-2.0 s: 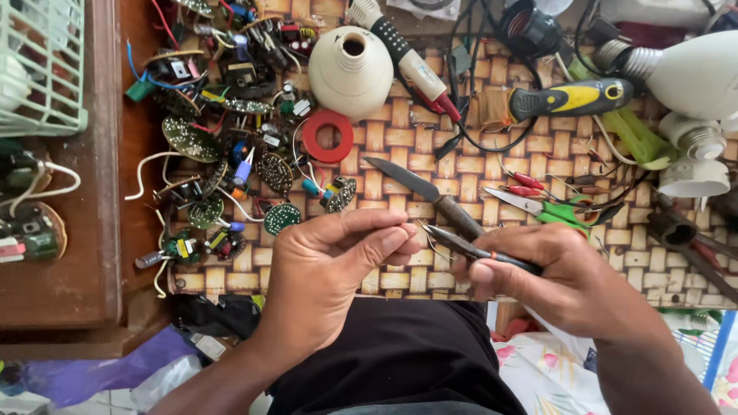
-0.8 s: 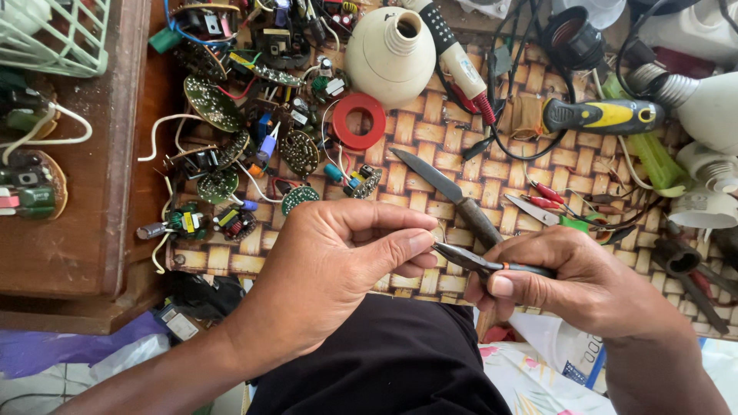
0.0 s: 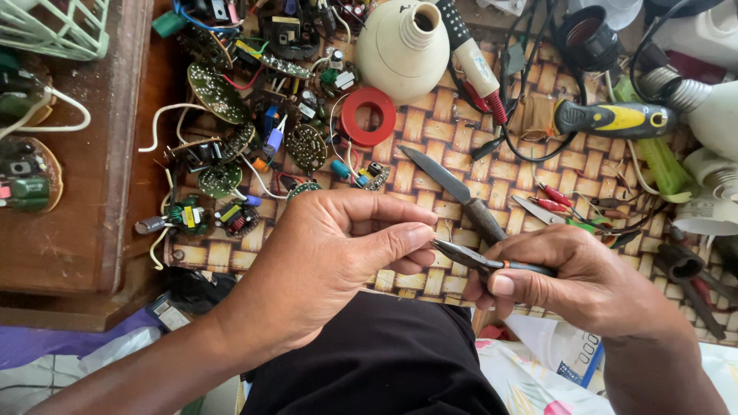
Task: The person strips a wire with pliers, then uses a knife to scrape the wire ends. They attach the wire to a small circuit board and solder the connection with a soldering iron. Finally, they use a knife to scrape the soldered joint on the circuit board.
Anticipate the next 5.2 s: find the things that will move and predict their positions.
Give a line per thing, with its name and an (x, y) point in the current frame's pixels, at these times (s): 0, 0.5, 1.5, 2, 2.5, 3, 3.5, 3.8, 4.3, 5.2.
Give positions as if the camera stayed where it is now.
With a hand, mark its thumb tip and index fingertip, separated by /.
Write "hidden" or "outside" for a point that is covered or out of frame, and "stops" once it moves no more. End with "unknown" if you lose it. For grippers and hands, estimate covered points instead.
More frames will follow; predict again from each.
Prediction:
left hand: (431, 236)/(438, 223) (429, 237)/(439, 225) (426, 226)/(429, 214) (421, 234)/(427, 221) (421, 235)/(426, 225) (420, 238)/(425, 228) (419, 234)/(423, 222) (422, 232)/(427, 222) (428, 242)/(432, 228) (421, 247)/(428, 232)
right hand: (490, 284)/(477, 311) (487, 283)/(478, 311) (501, 278)/(482, 309) (494, 273)/(500, 317) (489, 273)/(509, 313) (488, 271)/(515, 316) (503, 282)/(523, 324) (497, 286)/(509, 324) (491, 280)/(488, 317) (487, 273)/(499, 322)

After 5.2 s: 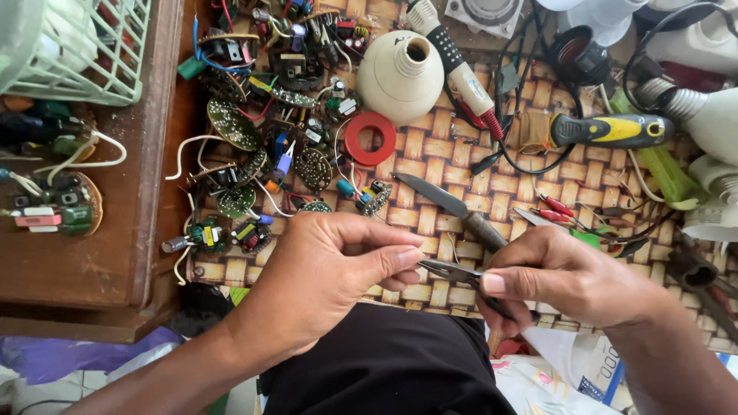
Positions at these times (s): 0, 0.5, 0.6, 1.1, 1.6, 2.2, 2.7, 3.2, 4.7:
needle-nose pliers with dark handles: (467, 277) (514, 186) (510, 184) (504, 188) (514, 190) (536, 228) (497, 265) (488, 265) (478, 262)
left hand: (419, 257)/(426, 243) (408, 250)/(413, 239) (415, 254)/(419, 238) (420, 247)/(424, 236) (430, 235)/(434, 229) (444, 232)/(448, 218) (440, 231)/(443, 216) (441, 234)/(442, 218) (433, 232)/(435, 217)
right hand: (483, 281)/(499, 330) (518, 214)/(537, 205) (521, 210)/(536, 200) (529, 214)/(545, 193) (531, 208)/(545, 201) (579, 247)/(570, 240) (531, 277)/(512, 304) (525, 277)/(493, 304) (509, 271)/(496, 302)

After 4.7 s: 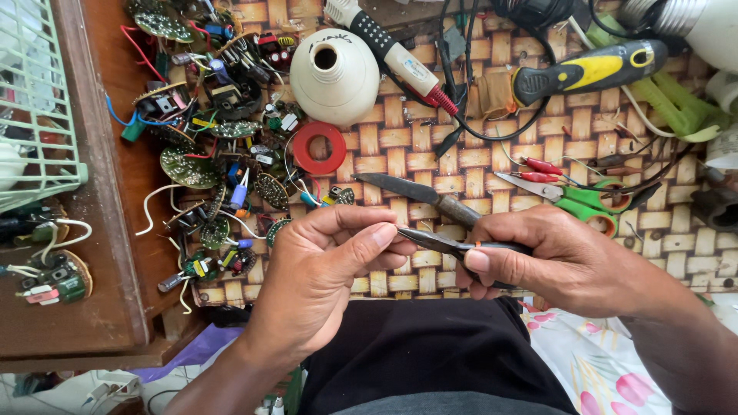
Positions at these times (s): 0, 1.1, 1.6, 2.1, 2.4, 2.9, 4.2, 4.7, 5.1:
needle-nose pliers with dark handles: (454, 248) (508, 206) (507, 142) stops
knife with wooden handle: (438, 199) (438, 199) (446, 204) (472, 190) (456, 231) (440, 237) (441, 228) (440, 227) (445, 217)
short thin red wire: (397, 227) hidden hidden hidden (433, 227) hidden hidden hidden (430, 207)
left hand: (388, 234)/(391, 217) (364, 240)/(366, 228) (400, 244)/(404, 228) (413, 240)/(414, 222) (418, 233)/(419, 218) (434, 239)/(433, 227) (433, 227)/(434, 221) (422, 222)/(429, 208) (421, 222)/(426, 201)
right hand: (471, 259)/(472, 288) (517, 228)/(518, 244) (449, 214)/(470, 195) (478, 214)/(473, 176) (463, 250)/(454, 216) (454, 246)/(438, 213) (455, 229)/(431, 203) (450, 232)/(428, 200) (458, 229)/(437, 190)

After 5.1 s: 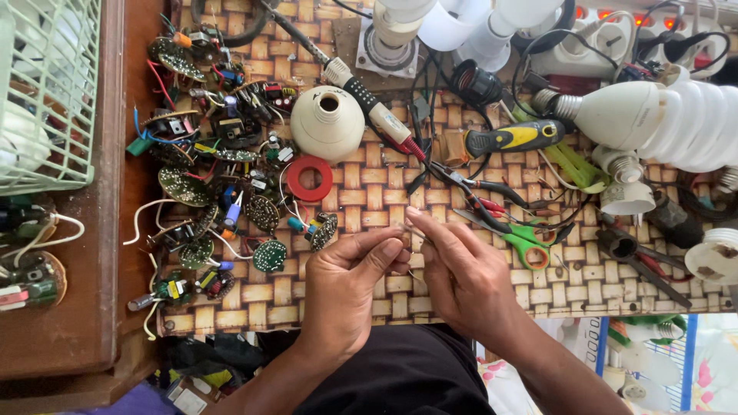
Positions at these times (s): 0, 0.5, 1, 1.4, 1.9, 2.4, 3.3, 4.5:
left hand: (398, 244)/(401, 228) (396, 243)/(401, 243) (395, 247)/(400, 236) (400, 250)/(399, 233) (401, 249)/(399, 232) (399, 246)/(399, 226) (398, 254)/(393, 230) (396, 252)/(396, 245)
right hand: (430, 247)/(414, 213) (424, 245)/(403, 222) (422, 243)/(399, 220) (420, 249)/(405, 214) (422, 248)/(406, 216) (428, 249)/(416, 216) (425, 251)/(406, 218) (417, 244)/(402, 215)

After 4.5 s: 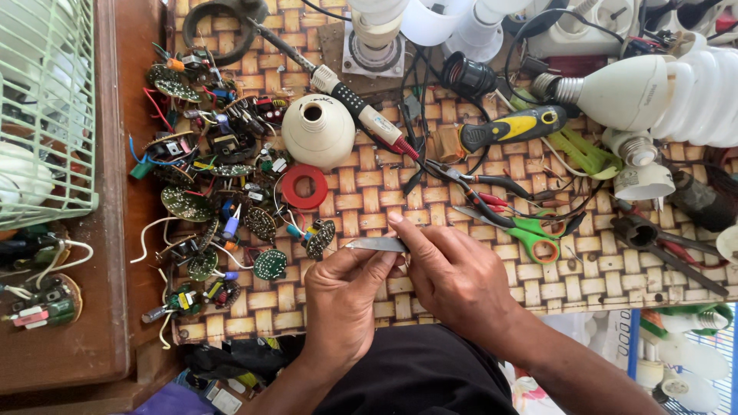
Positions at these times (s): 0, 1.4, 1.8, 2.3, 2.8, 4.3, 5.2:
knife with wooden handle: (405, 246) (408, 249) (459, 193) (491, 185) stops
short thin red wire: hidden hidden hidden (396, 251) (382, 236) (388, 220) (386, 220)
small round circuit board with teal capacitor: (318, 237) (318, 237) (318, 237) (318, 237) (318, 237) (369, 245) (365, 247)
left hand: (394, 254)/(395, 246) (388, 252)/(396, 246) (386, 250)/(393, 237) (390, 258)/(397, 252) (346, 277)/(341, 263) (388, 260)/(359, 242) (339, 248)/(347, 236)
right hand: (415, 245)/(395, 217) (414, 249)/(394, 217) (462, 206)/(464, 166) (392, 272)/(398, 254) (388, 237)/(392, 233) (400, 217)/(394, 217) (397, 227)/(395, 218)

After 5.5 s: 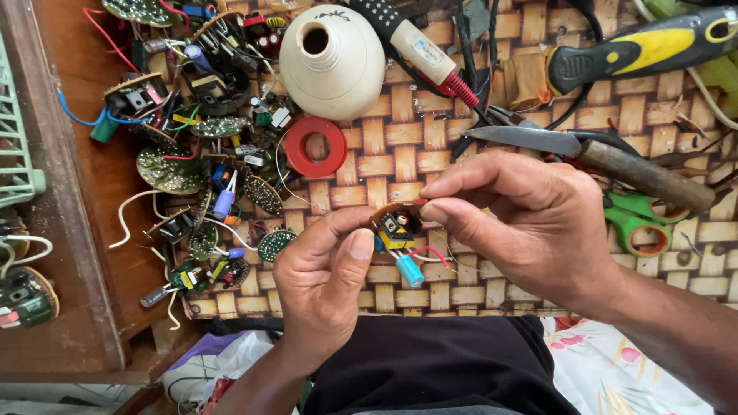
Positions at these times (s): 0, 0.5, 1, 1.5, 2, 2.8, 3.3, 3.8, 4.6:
small round circuit board with teal capacitor: (397, 226) (400, 228) (401, 227) (400, 228) (400, 227) (402, 230) (403, 232) (405, 236) (409, 239)
left hand: (364, 238)/(374, 215) (372, 245)/(378, 219) (382, 247)/(380, 215) (374, 245)/(377, 216) (375, 243)/(383, 216) (383, 244)/(387, 214) (384, 244)/(392, 215) (392, 256)/(394, 218) (398, 261)/(396, 223)
right hand: (429, 212)/(433, 194) (426, 212)/(431, 197) (422, 215)/(427, 198) (426, 217)/(422, 204) (427, 219)/(424, 208) (431, 224)/(428, 212) (432, 232)/(425, 219) (430, 236)/(427, 224) (439, 234)/(420, 213)

